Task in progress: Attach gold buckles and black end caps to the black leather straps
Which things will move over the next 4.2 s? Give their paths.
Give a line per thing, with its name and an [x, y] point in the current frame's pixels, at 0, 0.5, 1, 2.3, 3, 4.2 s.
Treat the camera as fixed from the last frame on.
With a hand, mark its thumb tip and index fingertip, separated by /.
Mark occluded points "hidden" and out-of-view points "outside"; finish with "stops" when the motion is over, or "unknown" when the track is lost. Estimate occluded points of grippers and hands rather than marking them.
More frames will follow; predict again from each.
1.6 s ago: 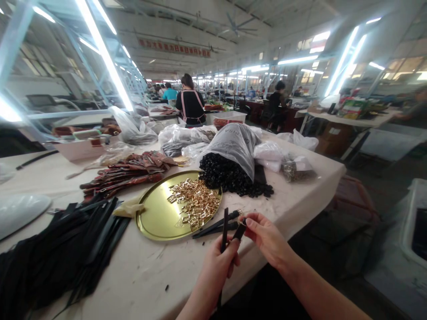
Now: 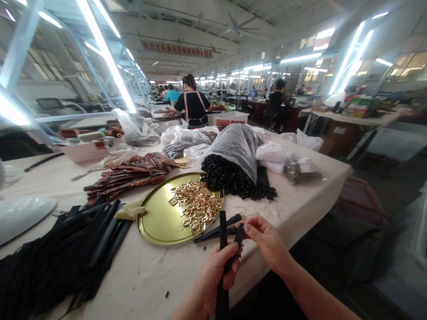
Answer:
black leather strap with gold buckle: [239, 238] [239, 238] [239, 230] [248, 282] [246, 266] [247, 265]
black leather strap: [223, 258] [226, 248] [228, 240] [239, 277] [236, 264] [238, 267]
left hand: [238, 241]/[240, 250] [240, 244]/[240, 249] [240, 238]/[235, 230] [250, 293]/[253, 287] [246, 271]/[246, 273] [248, 275]/[245, 280]
right hand: [247, 226]/[245, 226] [248, 233]/[243, 226] [242, 224]/[242, 228] [255, 285]/[256, 281] [252, 261]/[255, 261] [253, 260]/[256, 259]

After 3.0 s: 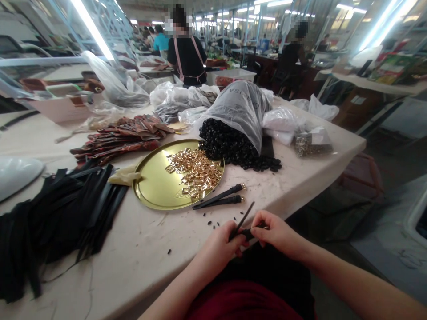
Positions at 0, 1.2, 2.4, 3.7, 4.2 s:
black leather strap with gold buckle: [246, 234] [246, 233] [247, 229] [211, 199] [211, 199]
black leather strap: [235, 232] [237, 234] [238, 229] [213, 228] [226, 213]
left hand: [246, 239]/[245, 239] [247, 241]/[243, 245] [250, 234]/[251, 239] [218, 208]/[222, 213] [229, 197]/[232, 194]
right hand: [253, 231]/[255, 231] [252, 229]/[256, 229] [254, 232]/[250, 225] [243, 167]/[244, 171] [239, 174]/[239, 170]

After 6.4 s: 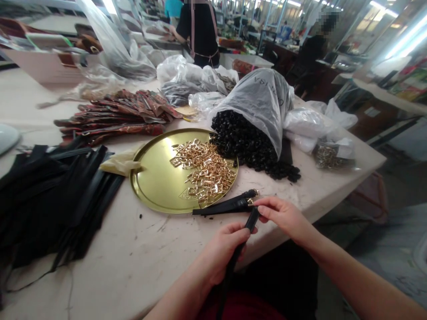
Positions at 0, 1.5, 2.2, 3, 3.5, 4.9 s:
black leather strap: [239, 247] [207, 219] [210, 241] [210, 227] [234, 255] [240, 254]
gold buckle: hidden hidden hidden [226, 185] [248, 219] [251, 224]
left hand: [253, 231]/[257, 233] [213, 204]/[217, 210] [216, 221]/[219, 222] [217, 204]/[220, 210] [245, 232]/[247, 236] [256, 230]/[254, 238]
right hand: [259, 210]/[254, 205] [229, 176]/[230, 172] [227, 171]/[228, 165] [228, 190]/[225, 176] [256, 224]/[255, 214] [257, 216]/[256, 225]

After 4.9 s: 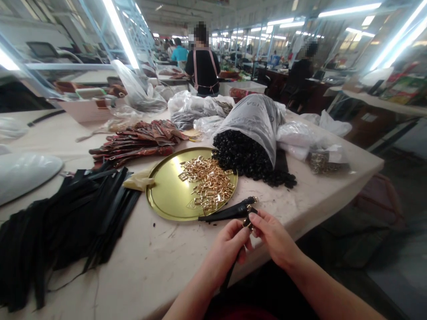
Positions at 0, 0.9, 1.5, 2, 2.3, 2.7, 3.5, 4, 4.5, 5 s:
black leather strap: [239, 249] [254, 249] [255, 225] [250, 223] [249, 227] [251, 223] [248, 207] [267, 216] [268, 241] [253, 254]
gold buckle: [247, 222] [253, 239] hidden hidden hidden hidden [258, 208] [265, 215] [275, 223] [256, 240]
small black end cap: hidden hidden hidden hidden hidden [278, 178] [260, 199] hidden hidden hidden
left hand: [251, 226]/[251, 235] [262, 242]/[257, 253] [260, 225]/[257, 223] [256, 219]/[253, 224] [252, 224]/[250, 220] [252, 223]/[250, 221] [252, 206]/[251, 213] unknown
right hand: [251, 215]/[252, 224] [260, 239]/[262, 243] [280, 189]/[273, 185] [275, 183]/[273, 184] [270, 182]/[272, 181] [282, 179]/[280, 178] [263, 199]/[258, 193] [269, 224]/[259, 212] [280, 237]/[265, 233] [268, 254]/[262, 244]

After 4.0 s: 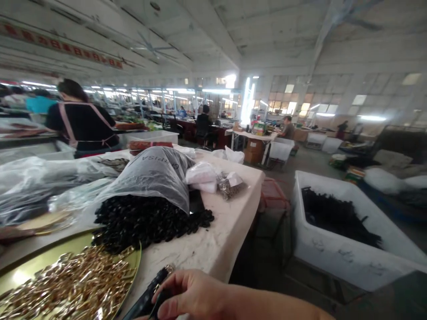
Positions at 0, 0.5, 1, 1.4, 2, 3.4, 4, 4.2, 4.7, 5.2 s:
black leather strap: [160, 304] outside outside outside outside outside outside outside outside outside
gold buckle: [162, 301] [167, 309] outside outside outside outside outside [192, 316] outside hidden
right hand: [158, 318]/[152, 306] outside outside outside outside outside outside outside outside outside

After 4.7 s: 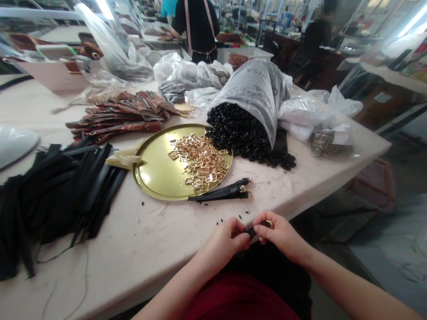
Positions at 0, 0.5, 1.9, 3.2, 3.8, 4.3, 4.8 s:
black leather strap: [250, 232] [252, 248] [233, 221] [242, 266] [244, 262] [246, 256] [254, 245]
gold buckle: [268, 223] hidden [268, 219] [277, 253] [285, 252] [288, 247] hidden
left hand: [249, 238]/[246, 237] [252, 251]/[249, 249] [250, 234]/[246, 219] [257, 258]/[251, 260] [261, 263]/[256, 252] [270, 250]/[259, 244] [283, 248]/[272, 240]
right hand: [256, 228]/[255, 227] [261, 246]/[257, 249] [254, 221]/[253, 221] [263, 255]/[261, 251] [273, 255]/[268, 245] [280, 250]/[272, 240] [285, 247]/[282, 243]

